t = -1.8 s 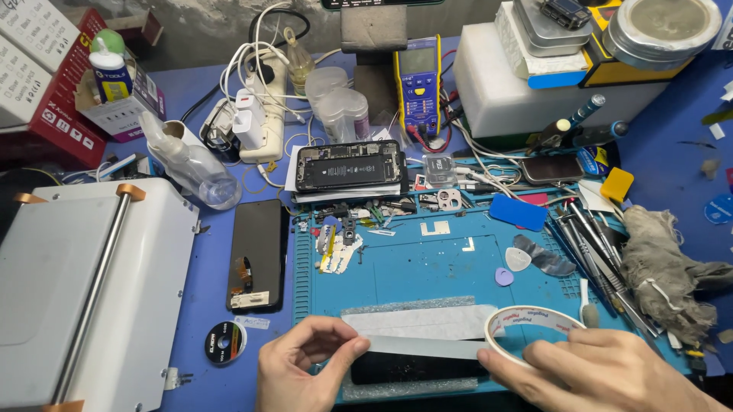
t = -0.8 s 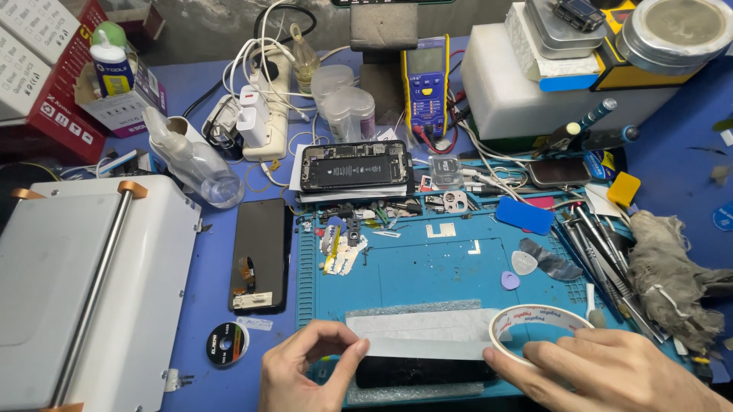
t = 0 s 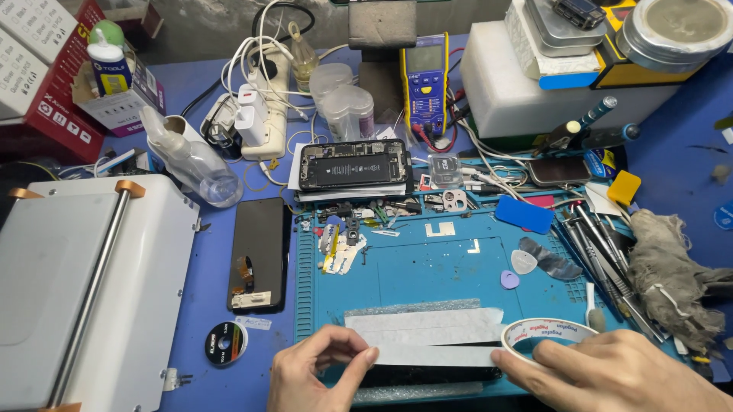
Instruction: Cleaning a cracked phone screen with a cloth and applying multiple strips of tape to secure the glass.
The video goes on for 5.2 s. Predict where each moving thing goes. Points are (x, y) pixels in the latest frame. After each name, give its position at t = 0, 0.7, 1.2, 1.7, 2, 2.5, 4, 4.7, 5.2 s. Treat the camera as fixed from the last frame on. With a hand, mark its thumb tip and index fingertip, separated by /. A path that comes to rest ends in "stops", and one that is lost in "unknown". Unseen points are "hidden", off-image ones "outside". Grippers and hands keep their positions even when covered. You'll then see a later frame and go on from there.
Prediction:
roll of white masking tape: (549, 336) (560, 363) (581, 348) (572, 338) (570, 341) (566, 342) (563, 344) stops
strip of white masking tape: (435, 356) (436, 388) (442, 361) (433, 356) (431, 358) stops
left hand: (374, 351)/(367, 353) (361, 382)/(351, 387) (350, 357)/(343, 358) (345, 356)/(338, 358) stops
right hand: (540, 380)/(500, 354) outside/(505, 371) (549, 392)/(553, 352) (575, 374)/(524, 338) (585, 376)/(515, 337) (580, 376)/(512, 335) (576, 374)/(505, 338) (574, 381)/(505, 342) (568, 381)/(502, 345)

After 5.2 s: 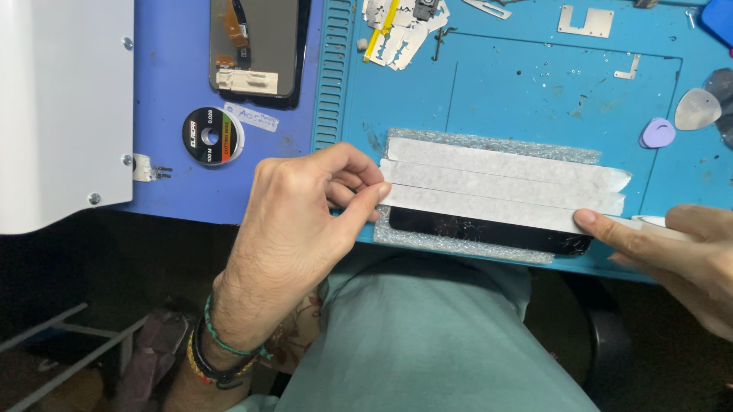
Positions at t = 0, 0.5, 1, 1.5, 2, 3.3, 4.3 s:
strip of white masking tape: (482, 206) (483, 206) (477, 203) (463, 193) (468, 193) (480, 196) (473, 198)
left hand: (388, 189)/(376, 193) (385, 188)/(374, 188) (380, 187)/(371, 177) (364, 168)/(343, 152) (467, 273)/(448, 186) (491, 238)/(514, 205) (471, 226)/(491, 203)
right hand: (634, 263)/(575, 210) (627, 257)/(574, 203) (599, 242)/(570, 210) (592, 241)/(575, 208) (590, 243)/(577, 210) (588, 248)/(577, 211) (579, 248)/(573, 214)

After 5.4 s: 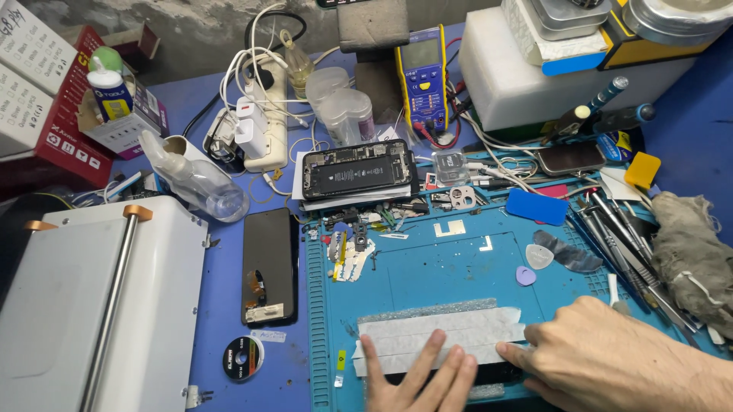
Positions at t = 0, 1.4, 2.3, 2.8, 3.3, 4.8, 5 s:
left hand: (474, 381)/(476, 363) (470, 393)/(472, 370) (408, 386)/(414, 365) (495, 375)/(502, 365) (410, 406)/(413, 375) (509, 371)/(515, 360) (516, 371)/(521, 356)
right hand: (528, 376)/(517, 352) (536, 378)/(515, 350) (531, 376)/(523, 354) (531, 378)/(518, 354) (534, 379)/(521, 354) (539, 374)/(546, 361) (548, 369)/(550, 360)

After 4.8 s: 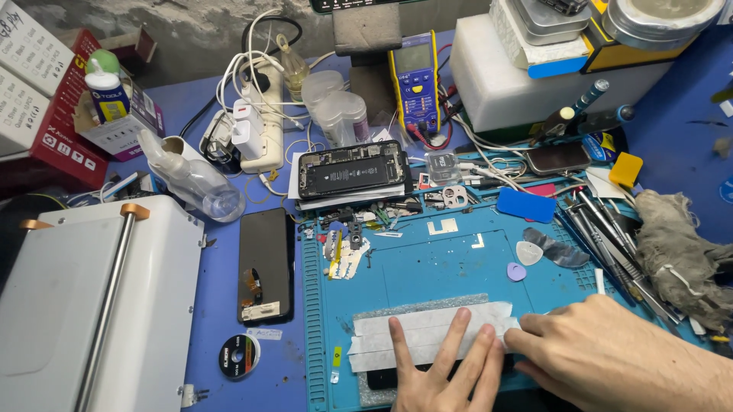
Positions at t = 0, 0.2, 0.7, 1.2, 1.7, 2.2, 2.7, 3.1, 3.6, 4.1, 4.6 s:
roll of white masking tape: hidden hidden (562, 324) hidden hidden hidden (569, 331) (581, 332) stops
strip of white masking tape: (426, 355) (426, 353) (426, 350) (428, 357) (400, 367) (402, 365) (399, 362) (399, 357) (398, 353) (395, 353) (392, 354)
left hand: (497, 358)/(503, 347) (503, 357)/(508, 343) (502, 361)/(504, 344) (501, 360)/(506, 345) (493, 344)/(500, 332) (502, 338)/(502, 335) (501, 336)/(504, 332) (489, 346)/(501, 335) (514, 334)/(507, 343) (521, 336)/(507, 343) (508, 333)/(508, 339)
right hand: (527, 363)/(534, 351) (536, 358)/(538, 350) (555, 355)/(519, 330) (537, 346)/(558, 340) (532, 346)/(550, 346) (531, 350)/(545, 340) (533, 354)/(544, 342) (546, 352)/(533, 343) (536, 360)/(534, 358) (530, 361)/(538, 371) (533, 369)/(537, 359)

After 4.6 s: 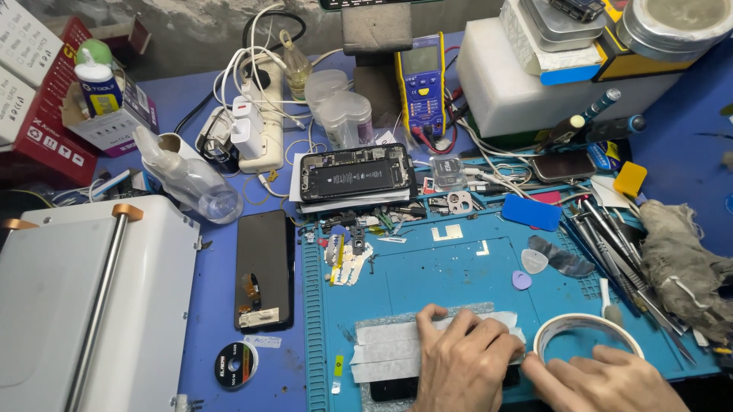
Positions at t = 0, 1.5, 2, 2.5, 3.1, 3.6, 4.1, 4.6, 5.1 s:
roll of white masking tape: (588, 346) (588, 351) (606, 367) (567, 355) (578, 348) (553, 348) (584, 347) (539, 355) (536, 353)
left hand: (515, 342)/(515, 349) (501, 353)/(516, 349) (517, 347)/(523, 323) (490, 370)/(484, 350) (502, 405)/(480, 361) (504, 403)/(480, 363) (512, 406)/(476, 365) (512, 391)/(499, 377) (493, 371)/(487, 375)
right hand: (537, 377)/(540, 368) (543, 387)/(523, 375) (555, 410)/(559, 382) (544, 403)/(520, 365) (548, 385)/(509, 350) (529, 382)/(495, 351) (548, 379)/(546, 361) (518, 407)/(491, 372) (508, 402)/(480, 361)

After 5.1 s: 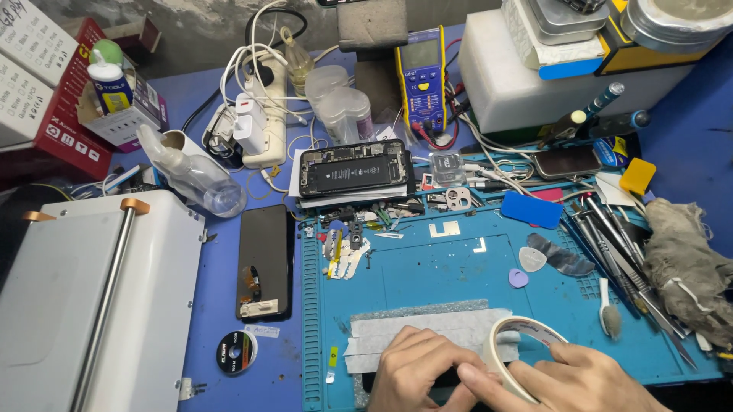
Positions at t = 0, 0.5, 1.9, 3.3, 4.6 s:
roll of white masking tape: (527, 351) (518, 352) (569, 346) (570, 352) (554, 340)
left hand: (480, 367)/(475, 371) (447, 357)/(426, 372) (356, 358)/(339, 381) (360, 369)/(342, 391) (367, 370)/(352, 385)
right hand: (499, 398)/(472, 357) (500, 387)/(477, 368) (565, 405)/(514, 353) (570, 393)/(512, 360) (550, 374)/(505, 350)

